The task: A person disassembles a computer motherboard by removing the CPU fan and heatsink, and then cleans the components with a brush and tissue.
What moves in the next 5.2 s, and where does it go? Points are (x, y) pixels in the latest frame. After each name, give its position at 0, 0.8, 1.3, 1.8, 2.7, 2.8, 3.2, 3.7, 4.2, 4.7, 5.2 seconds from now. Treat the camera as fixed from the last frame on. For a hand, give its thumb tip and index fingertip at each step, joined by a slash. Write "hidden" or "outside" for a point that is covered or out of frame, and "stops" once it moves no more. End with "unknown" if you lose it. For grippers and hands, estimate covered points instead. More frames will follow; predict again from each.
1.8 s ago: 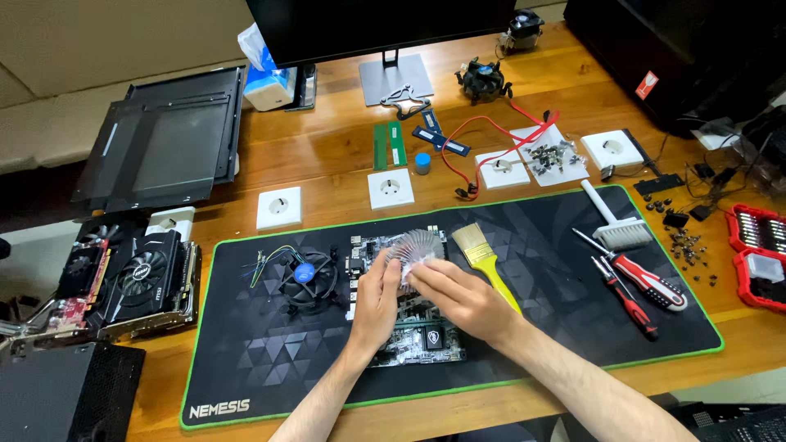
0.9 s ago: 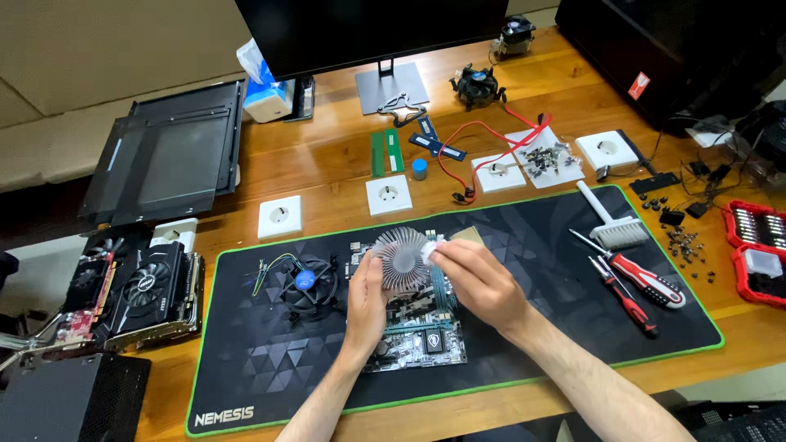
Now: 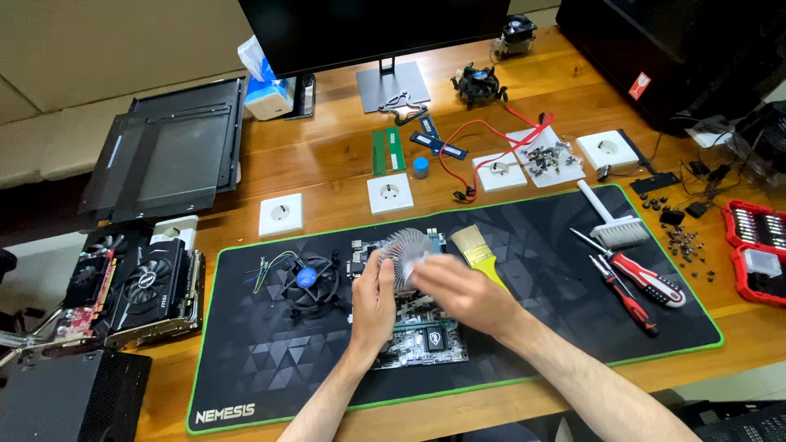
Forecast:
crumpled white tissue: (413, 266) (420, 255) (409, 274) (432, 250) (407, 251) (411, 257) (419, 257) (408, 259) (409, 268) (410, 262) (419, 251)
right hand: (427, 283)/(408, 282) (434, 266)/(415, 264) (422, 286)/(406, 285) (444, 253)/(429, 251) (430, 274)/(405, 262) (436, 269)/(410, 263) (437, 267)/(419, 260) (418, 273)/(406, 262) (432, 277)/(411, 271) (435, 269)/(410, 265) (441, 255)/(420, 251)

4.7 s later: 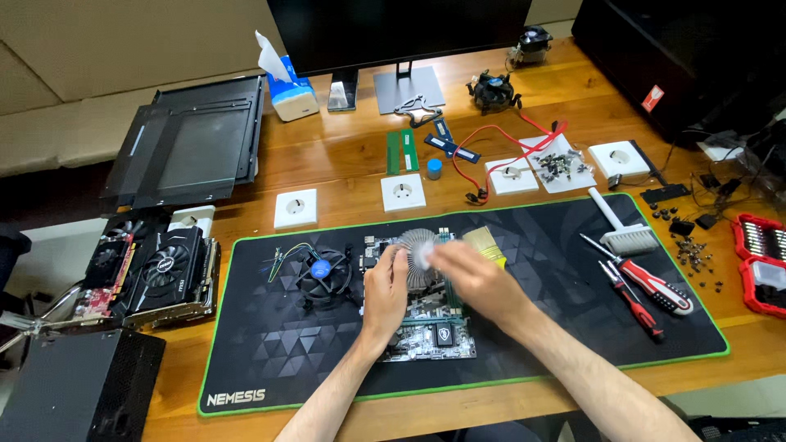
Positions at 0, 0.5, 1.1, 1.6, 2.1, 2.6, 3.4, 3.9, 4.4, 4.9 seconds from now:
crumpled white tissue: (424, 255) (435, 244) (429, 257) (427, 253) (447, 228) (423, 248) (421, 248) (415, 267) (425, 250) (418, 266)
right hand: (448, 264)/(425, 259) (456, 249)/(435, 244) (448, 269)/(431, 261) (443, 267)/(426, 259) (461, 238)/(445, 228) (440, 259)/(420, 254) (437, 261)/(418, 252) (433, 275)/(413, 270) (439, 261)/(421, 253) (434, 277)/(415, 272)

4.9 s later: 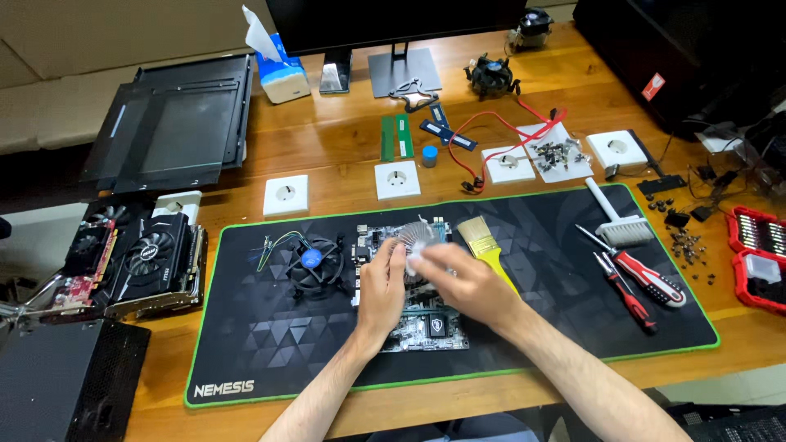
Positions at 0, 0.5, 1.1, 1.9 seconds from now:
round finned aluminum heatsink: (415, 250) (404, 239) (409, 242) (418, 252)
crumpled white tissue: (415, 258) (475, 203) (445, 234) (420, 252)
left hand: (397, 247)/(414, 252) (374, 237)/(392, 232) (385, 236)/(404, 230) (406, 248)/(420, 242)
right hand: (430, 269)/(411, 264) (483, 216)/(472, 205) (455, 244)/(445, 234) (434, 262)/(417, 257)

